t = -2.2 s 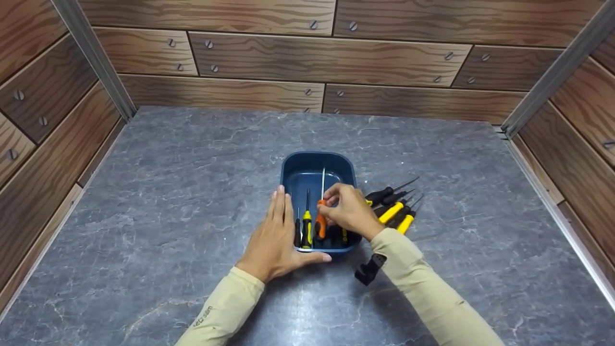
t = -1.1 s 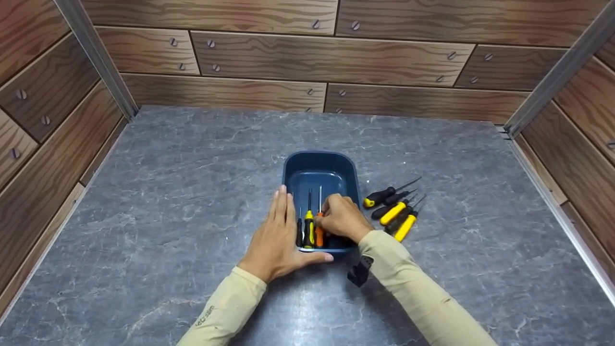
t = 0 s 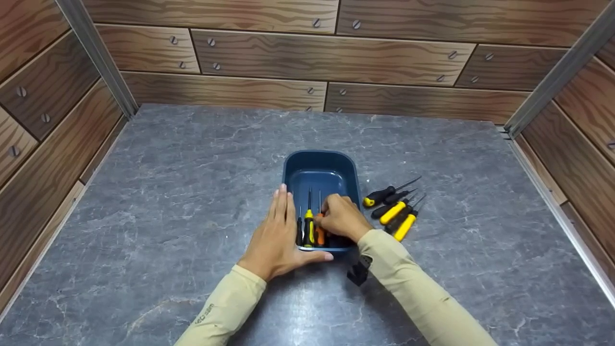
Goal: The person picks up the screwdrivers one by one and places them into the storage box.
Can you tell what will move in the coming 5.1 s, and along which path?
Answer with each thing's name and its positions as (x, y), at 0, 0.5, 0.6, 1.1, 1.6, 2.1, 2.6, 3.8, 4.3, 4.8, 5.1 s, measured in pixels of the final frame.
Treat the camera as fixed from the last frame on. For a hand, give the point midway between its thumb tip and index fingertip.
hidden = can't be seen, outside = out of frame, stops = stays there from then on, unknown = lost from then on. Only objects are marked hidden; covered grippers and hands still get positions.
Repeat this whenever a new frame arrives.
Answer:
yellow-handled screwdriver: (408, 222) (408, 222) (408, 222) (408, 222) (408, 222) (408, 222) (410, 224) (417, 228) (407, 213) (379, 206) (356, 205)
right hand: (328, 221) (328, 220) (328, 220) (331, 203) (366, 182) (411, 199) (421, 216) (421, 221) (413, 202) (386, 196) (363, 195)

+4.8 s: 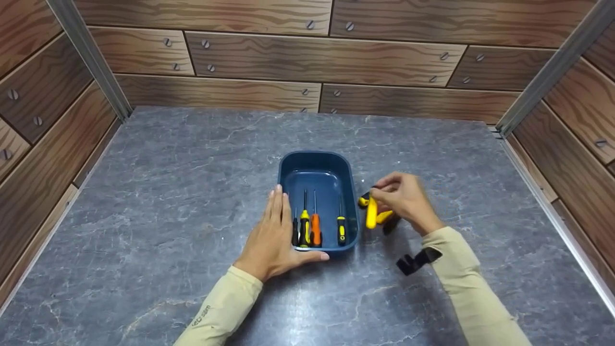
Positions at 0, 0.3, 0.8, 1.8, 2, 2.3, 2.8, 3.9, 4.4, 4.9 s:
yellow-handled screwdriver: (373, 205) (350, 204) (332, 213) (326, 226) (326, 227) (326, 228) (326, 229) (329, 224) stops
right hand: (381, 195) (358, 195) (340, 203) (334, 215) (333, 216) (333, 217) (333, 217) (347, 185) (394, 181) (412, 206)

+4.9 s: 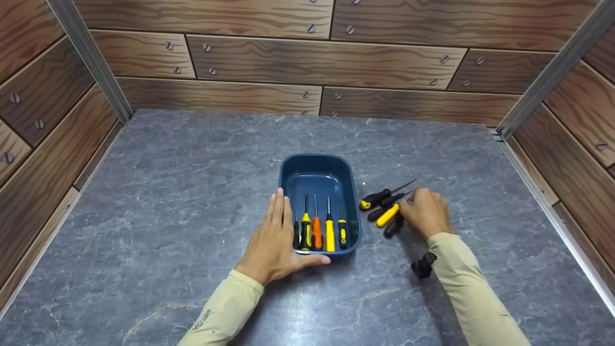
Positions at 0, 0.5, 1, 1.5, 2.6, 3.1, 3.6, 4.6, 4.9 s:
long black screwdriver: (396, 222) (397, 222) (403, 224) (406, 226) (357, 198) (339, 210) (336, 217) (334, 230) (334, 231)
right hand: (413, 209) (413, 215) (414, 217) (412, 219) (361, 188) (341, 201) (340, 208) (341, 214) (341, 215)

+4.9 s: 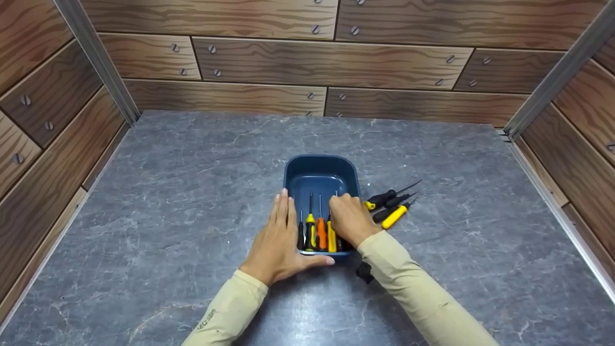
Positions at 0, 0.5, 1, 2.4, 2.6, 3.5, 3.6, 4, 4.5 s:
yellow-handled screwdriver: (398, 213) (398, 213) (398, 213) (398, 213) (396, 217) (400, 220) (401, 221) (404, 218) (381, 207)
right hand: (345, 215) (345, 218) (343, 215) (413, 208) (413, 210) (412, 213) (412, 214) (412, 211) (390, 196)

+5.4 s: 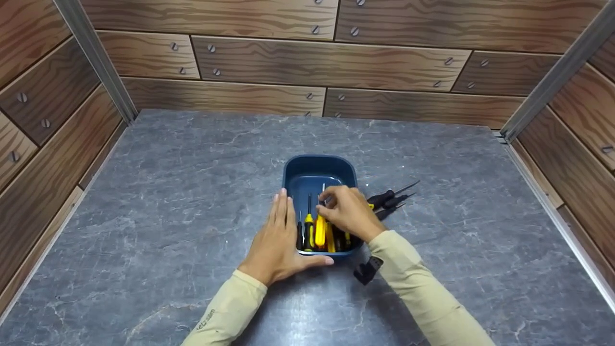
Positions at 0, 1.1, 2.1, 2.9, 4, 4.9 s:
black-handled screwdriver: (384, 213) (384, 213) hidden (382, 215) (390, 226) (399, 230)
right hand: (327, 208) (319, 219) (359, 184) (398, 207) (403, 221) (402, 222)

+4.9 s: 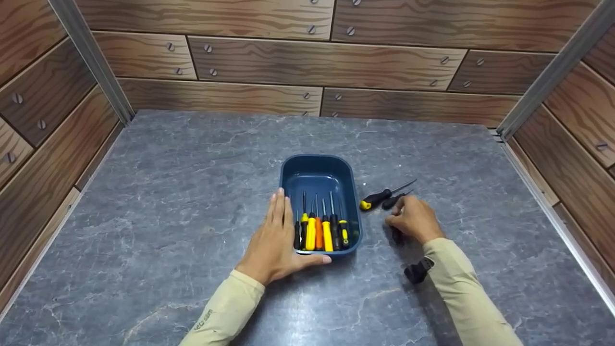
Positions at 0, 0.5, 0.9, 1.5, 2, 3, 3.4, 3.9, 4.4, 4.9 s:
black-handled screwdriver: (396, 229) (383, 214) (356, 215) (326, 228) (326, 232) (326, 225) stops
right hand: (399, 221) (384, 208) (358, 203) (331, 218) (330, 221) (338, 200) (379, 181) (403, 196) (400, 202) (403, 207)

